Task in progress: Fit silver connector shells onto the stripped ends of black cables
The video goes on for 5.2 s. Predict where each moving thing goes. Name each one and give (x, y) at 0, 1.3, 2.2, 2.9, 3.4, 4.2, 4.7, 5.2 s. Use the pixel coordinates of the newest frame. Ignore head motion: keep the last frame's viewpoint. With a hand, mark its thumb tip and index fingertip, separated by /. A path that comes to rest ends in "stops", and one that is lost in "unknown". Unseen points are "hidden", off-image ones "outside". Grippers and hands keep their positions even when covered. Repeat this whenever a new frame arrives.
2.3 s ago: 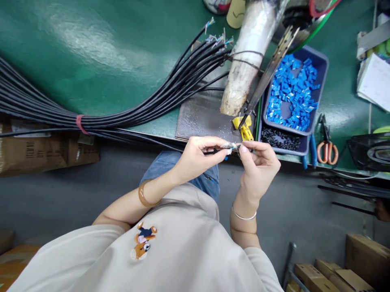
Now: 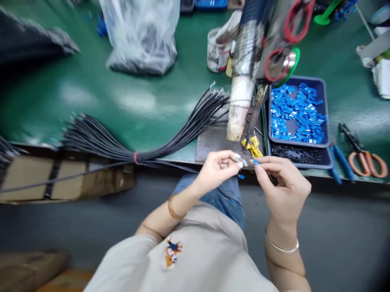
small blue connector: (256, 162) (253, 162) (249, 166) (247, 154) (246, 150) stops
left hand: (247, 167)/(240, 167) (245, 165)/(237, 169) (242, 167)/(237, 170) (242, 158)/(238, 164) (241, 152)/(240, 155) stops
right hand: (255, 168)/(256, 168) (255, 170)/(254, 169) (251, 170)/(256, 173) (250, 167)/(251, 169) (250, 162)/(252, 165) stops

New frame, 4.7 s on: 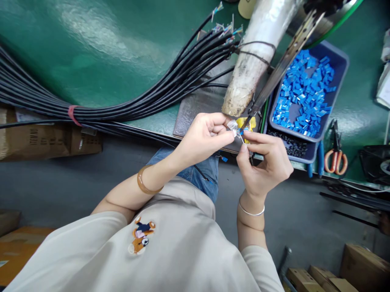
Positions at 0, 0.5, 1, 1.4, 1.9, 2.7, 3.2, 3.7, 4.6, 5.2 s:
black cable with stripped end: (131, 130) (134, 130) (132, 130) (133, 130) (131, 129) (133, 130) (133, 130) (127, 136) (119, 144) (124, 138)
small blue connector: (241, 132) (244, 133) (243, 133) (242, 136) (243, 134) (243, 138) (241, 136) (226, 163) (244, 161) (233, 156)
thin solder wire: (243, 140) (244, 141) (243, 141) (243, 142) (243, 139) (242, 142) (241, 144) (278, 151) hidden hidden
left hand: (234, 137)/(232, 138) (234, 138)/(232, 140) (235, 136)/(234, 139) (234, 138)/(231, 140) (234, 136)/(234, 138) (237, 140)/(233, 144) (236, 139)/(233, 142) (232, 177)/(225, 181) (233, 168)/(226, 164) (233, 164)/(230, 161)
right hand: (242, 146)/(244, 151) (243, 147)/(244, 152) (242, 147)/(244, 152) (243, 148)/(245, 153) (243, 144)/(245, 147) (243, 148)/(245, 150) (240, 148)/(242, 153) (309, 160)/(311, 168) (246, 156)/(250, 159) (235, 157)/(234, 160)

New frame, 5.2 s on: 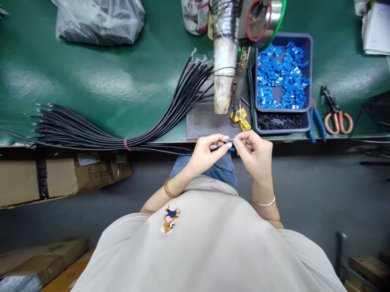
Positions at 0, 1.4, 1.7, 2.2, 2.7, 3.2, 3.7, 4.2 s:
small blue connector: (232, 140) hidden hidden (233, 135) (233, 132) (236, 126) (236, 131) (234, 126)
thin solder wire: hidden hidden hidden hidden (251, 131) (239, 132) hidden hidden
left hand: (234, 146)/(232, 145) (230, 140)/(226, 146) (233, 146)/(230, 148) (232, 142)/(226, 145) (229, 137)/(230, 138) (234, 128)/(231, 132) (233, 136)/(233, 138) (231, 129)/(232, 131)
right hand: (234, 141)/(234, 143) (234, 144)/(230, 134) (235, 141)/(230, 140) (235, 144)/(232, 140) (272, 133)/(277, 126) (238, 134)/(239, 137) (236, 136)/(235, 135) (238, 134)/(239, 135)

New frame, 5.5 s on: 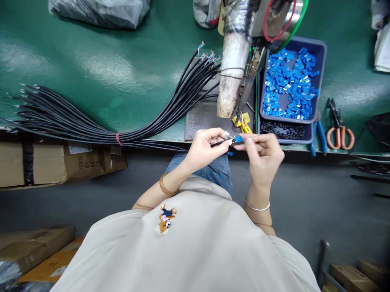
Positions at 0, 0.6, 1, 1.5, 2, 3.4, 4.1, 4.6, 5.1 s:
small blue connector: (238, 140) (239, 139) (240, 140) (242, 139) (236, 139) (237, 131) (239, 127) (238, 132) (238, 128)
thin solder wire: hidden hidden hidden hidden (257, 143) (240, 137) stops
left hand: (232, 142)/(229, 144) (233, 146)/(230, 148) (233, 146)/(230, 148) (232, 147)/(233, 147) (234, 143)/(230, 144) (240, 134)/(230, 136) (238, 131)/(231, 133) (238, 135)/(232, 137) (239, 132)/(235, 132)
right hand: (248, 141)/(248, 143) (241, 146)/(242, 147) (236, 147)/(235, 150) (244, 144)/(241, 147) (272, 145)/(271, 143) (240, 142)/(239, 144) (240, 138)/(238, 140) (241, 141)/(242, 143) (241, 141)/(242, 143)

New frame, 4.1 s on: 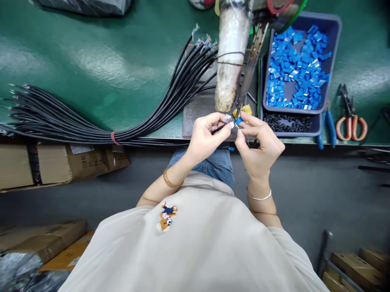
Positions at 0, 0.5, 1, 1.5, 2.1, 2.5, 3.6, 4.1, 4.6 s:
small blue connector: (239, 122) (238, 126) (239, 123) (238, 124) (237, 125) (238, 123) (238, 135) (236, 132) (237, 122)
left hand: (238, 125)/(231, 128) (238, 130)/(232, 132) (239, 127)/(235, 127) (238, 129)/(234, 129) (236, 130)/(232, 131) (236, 127)/(233, 128) (234, 140)/(234, 141) (234, 136)/(229, 138) (232, 125)/(230, 131)
right hand: (240, 133)/(238, 135) (242, 136)/(242, 138) (242, 136)/(242, 139) (240, 135)/(240, 136) (239, 138)/(240, 140) (239, 132)/(237, 134) (238, 139)/(236, 136) (246, 138)/(247, 137) (238, 133)/(237, 134)

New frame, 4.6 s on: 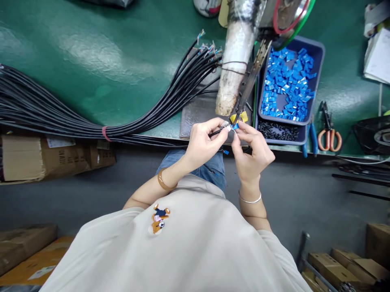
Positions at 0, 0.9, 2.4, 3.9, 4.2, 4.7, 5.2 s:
black cable with stripped end: (145, 139) (147, 140) (175, 146) hidden hidden hidden hidden
black cable with stripped end: hidden hidden (136, 138) (141, 145) (141, 146) (143, 143) (145, 142)
small blue connector: (235, 127) (236, 143) hidden hidden hidden hidden hidden
thin solder wire: hidden (243, 141) (293, 137) (276, 77) (276, 77) hidden hidden
small black sleeve: hidden hidden hidden hidden (281, 130) (252, 141) (232, 140)
left hand: (230, 129)/(227, 135) (230, 147)/(227, 151) (186, 107)/(185, 114) (231, 142)/(225, 151) (219, 137)/(213, 136) (231, 142)/(224, 142) (233, 147)/(225, 142)
right hand: (235, 138)/(234, 138) (249, 138)/(251, 139) (348, 170)/(310, 160) (283, 130)/(284, 128) (284, 132)/(282, 130) (258, 141)/(256, 140) (237, 142)/(233, 140)

